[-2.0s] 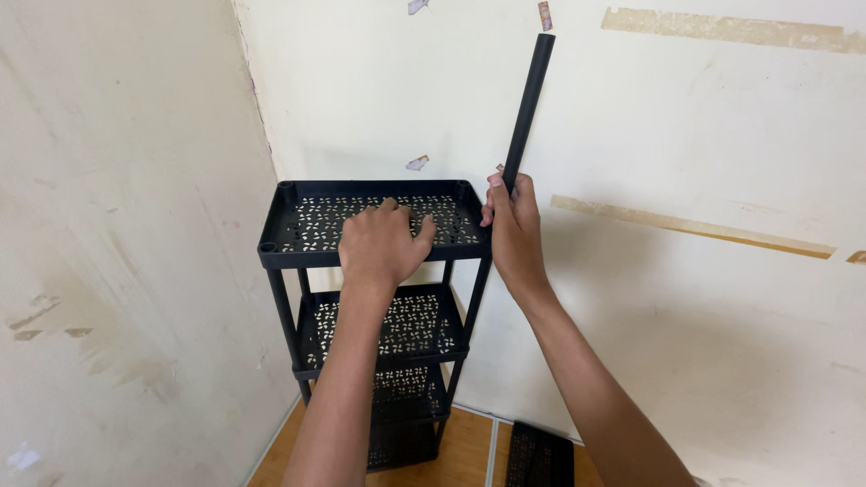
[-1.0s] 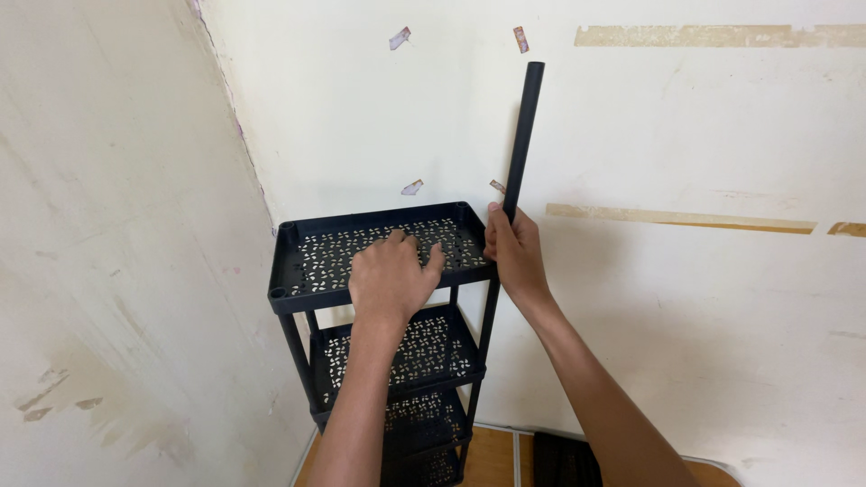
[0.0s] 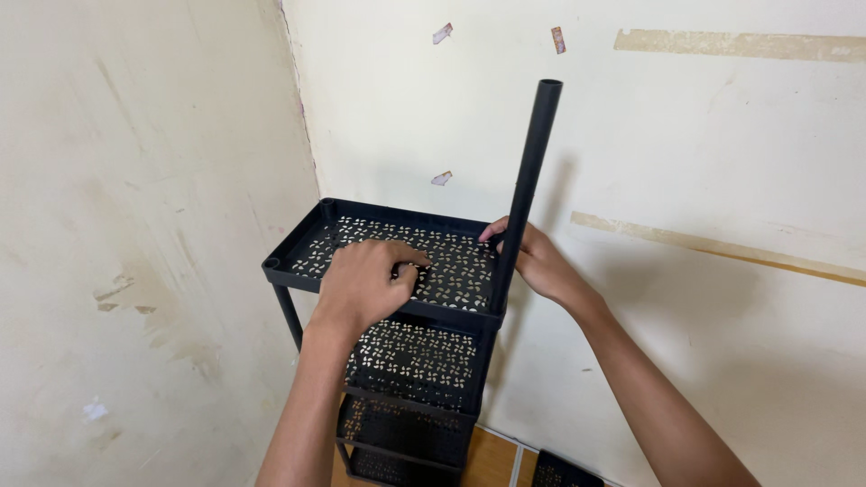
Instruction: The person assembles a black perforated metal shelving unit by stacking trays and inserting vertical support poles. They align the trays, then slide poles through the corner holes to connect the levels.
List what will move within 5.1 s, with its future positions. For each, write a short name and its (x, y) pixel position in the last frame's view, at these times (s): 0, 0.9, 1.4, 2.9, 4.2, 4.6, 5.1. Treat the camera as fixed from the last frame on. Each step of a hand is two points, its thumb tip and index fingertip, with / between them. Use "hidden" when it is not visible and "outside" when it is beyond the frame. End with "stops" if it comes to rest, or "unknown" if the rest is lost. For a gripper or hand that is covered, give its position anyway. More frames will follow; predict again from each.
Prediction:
black perforated shelving unit: (406, 354) (403, 353) (396, 350) (418, 350) (414, 355) (395, 355) (363, 365)
black support pole: (524, 196) (400, 198) (353, 187) (360, 190) (362, 191) (327, 191) (235, 177)
left hand: (400, 275)/(417, 268) (337, 239)/(320, 213) (324, 226)/(323, 206) (376, 207)/(387, 245) (362, 185)/(377, 241) (321, 182)/(340, 235) (224, 162)/(238, 222)
right hand: (493, 245)/(484, 242) (459, 240)/(463, 239) (452, 239)/(443, 233) (458, 243)/(451, 235) (459, 244)/(450, 236) (433, 251)/(438, 232) (416, 229)/(422, 231)

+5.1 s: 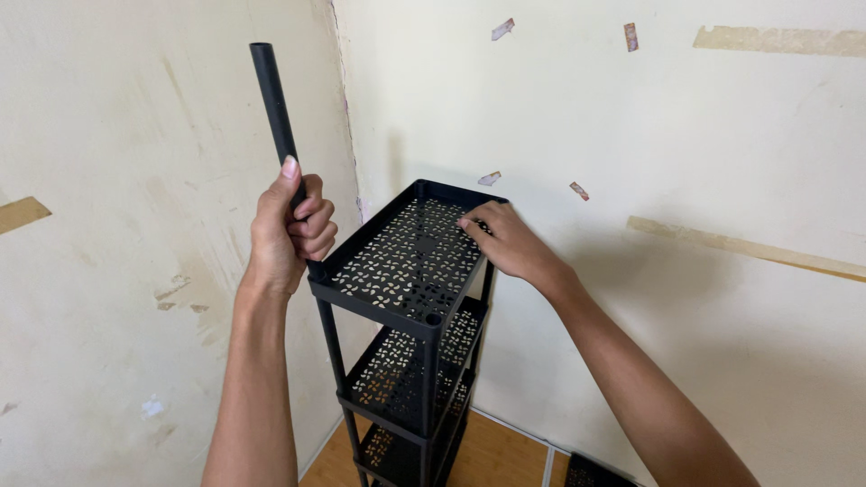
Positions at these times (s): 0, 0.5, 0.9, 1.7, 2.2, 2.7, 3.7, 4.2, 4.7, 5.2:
black perforated shelving unit: (413, 358) (415, 356) (414, 353) (437, 364) (440, 362) (437, 354) (437, 354) (443, 360) (434, 356) (375, 360)
black support pole: (291, 169) (307, 137) (327, 131) (332, 128) (328, 126) (325, 122) (324, 121) (323, 126) (302, 124) (249, 158)
left hand: (282, 154)/(293, 215) (304, 136)/(331, 168) (328, 131)/(350, 172) (324, 120)/(338, 175) (325, 115)/(348, 160) (321, 111)/(343, 160) (311, 97)/(326, 156) (322, 117)/(349, 155) (301, 122)/(326, 154) (250, 147)/(272, 195)
right hand: (460, 221)/(464, 222) (461, 222)/(474, 235) (429, 253)/(428, 212) (485, 241)/(477, 219) (485, 243)/(474, 215) (486, 255)/(484, 209) (485, 252)/(492, 205) (486, 258)/(489, 208) (440, 333)/(412, 292) (433, 266)/(424, 261)

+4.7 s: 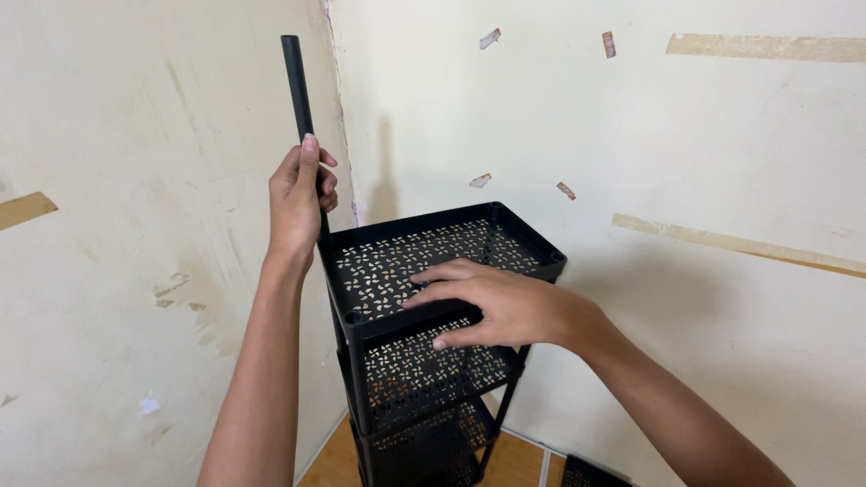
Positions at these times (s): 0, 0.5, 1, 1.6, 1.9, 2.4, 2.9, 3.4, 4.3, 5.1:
black perforated shelving unit: (433, 368) (374, 371) (421, 361) (429, 362) (426, 363) (417, 350) (393, 329) (407, 324) (427, 336) (450, 349)
black support pole: (309, 139) (256, 171) (360, 188) (376, 190) (394, 191) (501, 201) (539, 181) (568, 169) (574, 174) (563, 181)
left hand: (308, 138)/(332, 169) (257, 161)/(277, 207) (370, 191)/(381, 226) (372, 197)/(399, 233) (392, 198)/(421, 224) (419, 216)/(432, 227) (387, 230)/(379, 246) (415, 222)/(402, 228) (428, 242)/(415, 235) (463, 248)/(445, 245)
right hand: (439, 344)/(412, 303) (434, 278)/(425, 273) (448, 255)/(438, 249) (452, 263)/(443, 266) (461, 248)/(455, 256) (466, 261)/(466, 269) (518, 231)/(502, 248) (551, 182)/(541, 201) (563, 192)/(555, 228) (536, 203)/(539, 241)

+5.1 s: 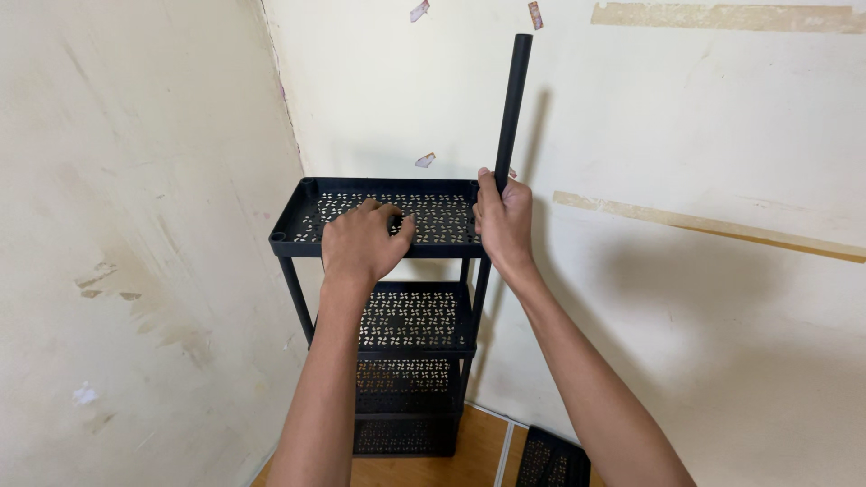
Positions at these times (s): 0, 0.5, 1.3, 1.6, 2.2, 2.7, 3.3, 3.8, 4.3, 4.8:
right hand: (480, 170)/(483, 209) (479, 171)/(497, 207) (501, 156)/(478, 152) (520, 75)/(488, 111) (516, 124)/(483, 125) (483, 158)/(487, 197) (480, 160)/(497, 195) (500, 130)/(483, 171) (527, 26)/(512, 97) (519, 88)/(487, 122)

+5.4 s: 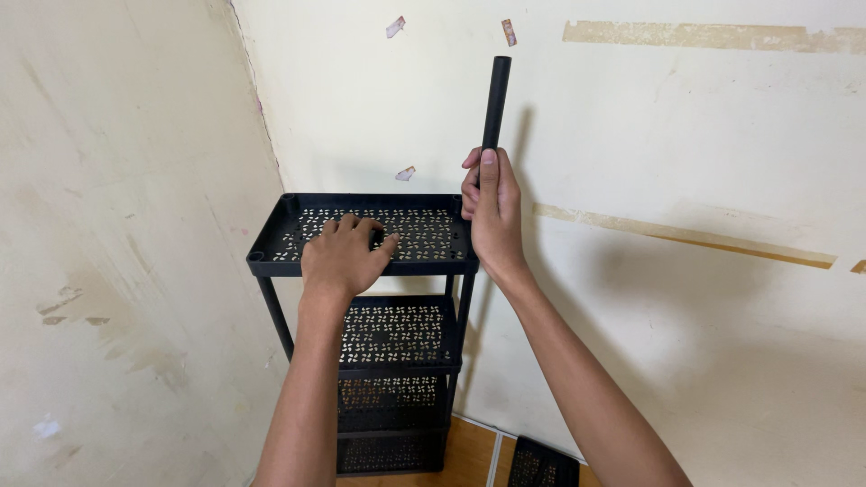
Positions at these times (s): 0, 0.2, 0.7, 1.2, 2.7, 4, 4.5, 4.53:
black perforated shelving unit: (380, 333) (379, 332) (375, 329) (373, 330) (376, 357) (367, 354) (381, 361) (382, 362)
black support pole: (487, 162) (487, 162) (485, 163) (483, 162) (456, 194) (346, 186) (321, 192) (320, 192)
left hand: (391, 236)/(375, 231) (391, 236)/(374, 230) (390, 231)/(372, 227) (388, 232)/(369, 227) (330, 278)/(357, 269) (297, 217)/(313, 203) (282, 207)/(364, 211) (288, 212)/(366, 215)
right hand: (490, 152)/(465, 175) (492, 153)/(466, 177) (484, 188)/(458, 214) (452, 199)/(467, 230) (465, 240)/(452, 232) (409, 237)/(413, 228) (411, 241)/(422, 228) (411, 240)/(422, 228)

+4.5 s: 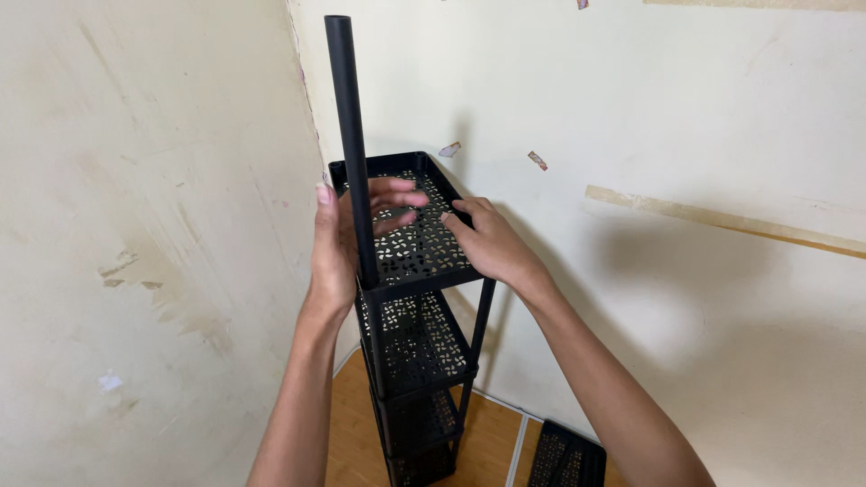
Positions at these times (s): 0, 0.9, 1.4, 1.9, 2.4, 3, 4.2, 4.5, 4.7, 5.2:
black perforated shelving unit: (414, 337) (435, 342) stops
left hand: (330, 181)/(406, 187) (372, 166)/(392, 220) (387, 165)/(396, 207) (407, 165)/(367, 220) (403, 138)/(373, 186) (400, 146)/(392, 198) (386, 162)/(391, 215) (392, 169)/(389, 215) (385, 155)/(387, 214) (394, 156)/(392, 203)
right hand: (447, 216)/(458, 204) (440, 217)/(457, 199) (439, 228)/(444, 215) (436, 229)/(437, 221) stops

